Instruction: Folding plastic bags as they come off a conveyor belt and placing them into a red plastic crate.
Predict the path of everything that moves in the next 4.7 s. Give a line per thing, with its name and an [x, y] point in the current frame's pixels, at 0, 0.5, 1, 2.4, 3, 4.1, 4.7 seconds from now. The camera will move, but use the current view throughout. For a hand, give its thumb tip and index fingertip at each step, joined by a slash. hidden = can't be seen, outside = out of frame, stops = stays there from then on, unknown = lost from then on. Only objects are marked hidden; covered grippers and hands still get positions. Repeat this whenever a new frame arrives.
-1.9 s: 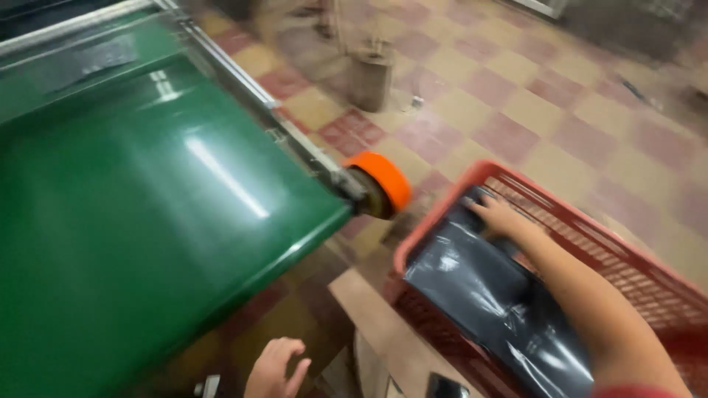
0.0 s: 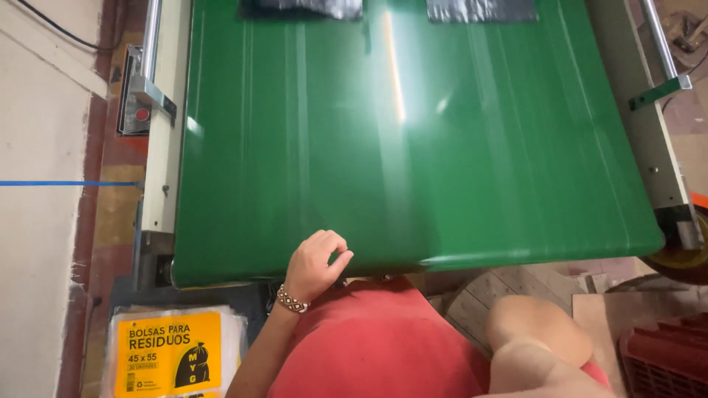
black plastic bag: [301, 9] [301, 9] [300, 133] [305, 131] [309, 132] stops
left hand: [352, 249]/[341, 253] [318, 229]/[310, 216] [280, 245]/[273, 242] [296, 213]/[290, 219] [325, 165]/[303, 133] [300, 225]/[257, 205] [301, 261]/[284, 228]

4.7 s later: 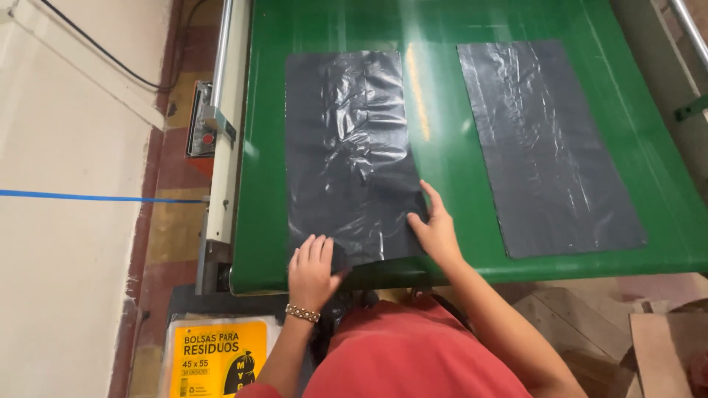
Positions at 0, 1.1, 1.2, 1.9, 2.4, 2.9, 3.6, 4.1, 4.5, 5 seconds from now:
black plastic bag: [352, 157] [357, 152] [358, 150] [358, 156] [358, 158] [353, 160] [375, 185] stops
black plastic bag: [545, 146] [545, 146] [545, 146] [545, 146] [545, 146] [545, 146] [545, 146] [525, 146] [518, 145] [519, 162]
left hand: [344, 273]/[329, 241] [314, 112]/[308, 110] [314, 109]/[307, 107] [274, 136]/[311, 140] [343, 156]/[333, 135] [327, 201]/[315, 172] [351, 177]/[347, 180] [374, 180]/[367, 163] [546, 274]/[542, 228] [507, 245]/[502, 239]
right hand: [412, 221]/[422, 188] [393, 101]/[399, 78] [389, 108]/[395, 82] [411, 158]/[404, 153] [371, 169]/[372, 144] [385, 158]/[399, 125] [390, 201]/[386, 201] [535, 208]/[541, 201] [591, 221]/[608, 226] [646, 223]/[633, 226]

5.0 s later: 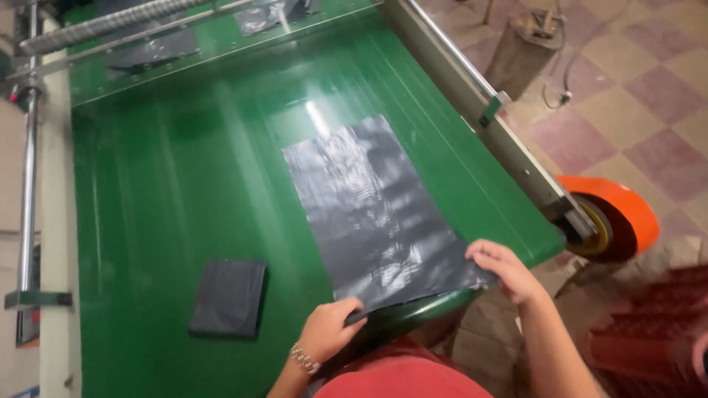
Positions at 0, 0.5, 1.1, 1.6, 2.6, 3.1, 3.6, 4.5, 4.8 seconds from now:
black plastic bag: [229, 298] [229, 298] [229, 298] [229, 298] [229, 298] [229, 298] [229, 298] [238, 295] [248, 321]
black plastic bag: [371, 216] [363, 213] [367, 216] [361, 229] [383, 245] [395, 235] [406, 224] [245, 286] [252, 312]
left hand: [364, 320]/[359, 314] [310, 188]/[299, 184] [303, 181]/[290, 180] [277, 213]/[311, 215] [381, 269]/[371, 272] [377, 222]/[362, 225] [383, 230]/[374, 225] [226, 279]/[206, 282] [241, 312]/[241, 298]
right hand: [472, 253]/[467, 255] [399, 163]/[396, 161] [377, 162]/[381, 144] [408, 203]/[404, 199] [376, 285]/[363, 275] [413, 241]/[409, 244] [411, 244]/[412, 235] [253, 299]/[265, 274] [237, 325]/[257, 273]

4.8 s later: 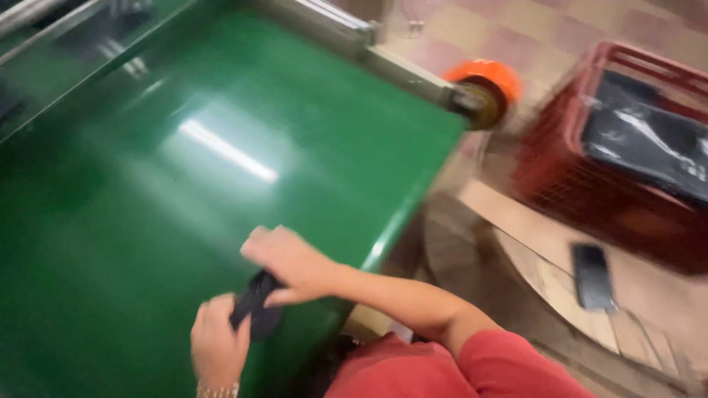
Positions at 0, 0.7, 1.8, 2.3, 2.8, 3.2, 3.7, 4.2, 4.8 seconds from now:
black plastic bag: [260, 307] [608, 188] [627, 95] [615, 94] [687, 79] hidden hidden hidden hidden
black plastic bag: [258, 301] [626, 182] [633, 91] [617, 91] [686, 76] hidden hidden hidden hidden
black plastic bag: hidden hidden hidden hidden [178, 203] [178, 203] [178, 203] [94, 390] outside
left hand: [246, 312]/[239, 301] [588, 241]/[578, 220] [596, 107]/[622, 82] [608, 98]/[628, 70] [474, 239]/[465, 225] [326, 343]/[303, 333] [318, 354]/[269, 337] [277, 336]/[264, 327] outside
right hand: [257, 304]/[245, 258] [632, 173]/[621, 161] [697, 85]/[688, 78] outside [516, 269]/[503, 268] [377, 310]/[368, 306] [291, 300]/[283, 290] [287, 307]/[243, 302] [307, 314]/[298, 321]

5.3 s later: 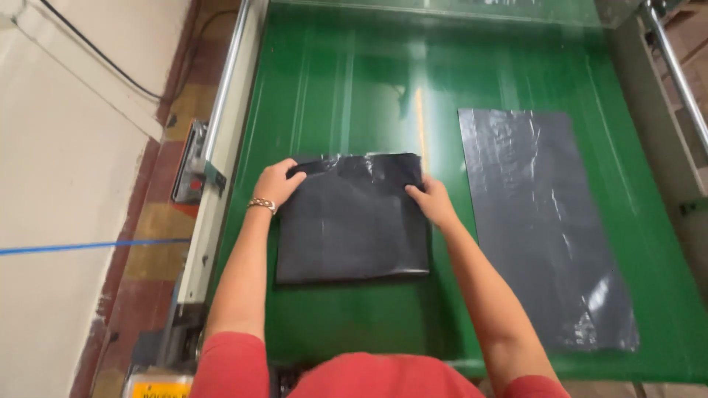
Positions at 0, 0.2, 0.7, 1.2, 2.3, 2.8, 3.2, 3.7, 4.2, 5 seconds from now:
black plastic bag: [354, 219] [348, 215] [352, 213] [347, 239] [377, 255] [375, 251] [369, 254] stops
black plastic bag: [540, 227] [540, 227] [540, 227] [540, 227] [540, 227] [540, 227] [518, 215] [538, 216] [545, 261] [500, 231]
left hand: [304, 174]/[299, 168] [307, 171]/[300, 166] [315, 193]/[315, 192] [265, 217]/[279, 218] [348, 243]/[341, 246] [349, 242]/[339, 237] [523, 360]/[528, 320] [546, 356]/[535, 313] [507, 345]/[503, 338] [469, 169]/[467, 164]
right hand: [404, 188]/[406, 186] [402, 178]/[410, 172] [390, 169]/[392, 161] [403, 260]/[399, 254] [386, 269]/[383, 271] [439, 296]/[432, 284] [590, 304]/[637, 311] [603, 290]/[614, 278] [653, 348]/[607, 336] [556, 183]/[575, 164]

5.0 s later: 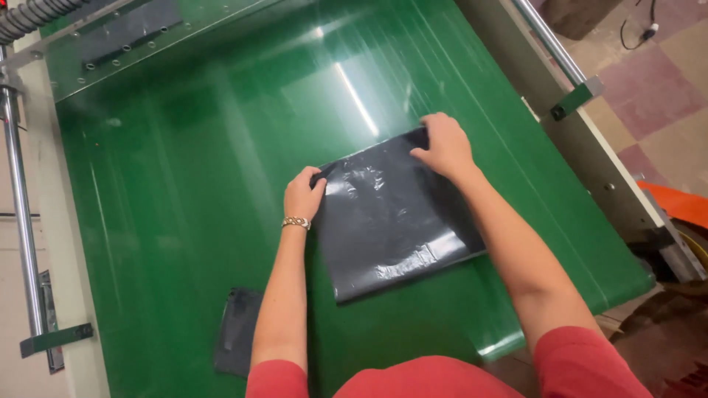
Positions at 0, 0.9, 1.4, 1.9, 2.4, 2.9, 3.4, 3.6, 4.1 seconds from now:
black plastic bag: [237, 332] [237, 332] [237, 332] [237, 332] [237, 332] [237, 332] [262, 323] [268, 315] [250, 322]
black plastic bag: [396, 216] [386, 233] [393, 236] [413, 253] [433, 232] [425, 249] [269, 298] [278, 292] [262, 304]
left hand: [324, 180]/[321, 174] [296, 225]/[332, 218] [360, 287]/[356, 280] [387, 231]/[397, 260] [406, 223]/[391, 221] [387, 281]/[377, 273] [218, 314]/[207, 317] [233, 300]/[224, 306] [246, 312]/[215, 299]
right hand: [414, 152]/[423, 123] [440, 237]/[437, 236] [432, 265]/[417, 247] [416, 302]/[397, 296] [449, 254]/[443, 246] [413, 283]/[429, 249] [271, 335]/[278, 322] [277, 326]/[285, 310] [238, 378]/[237, 333]

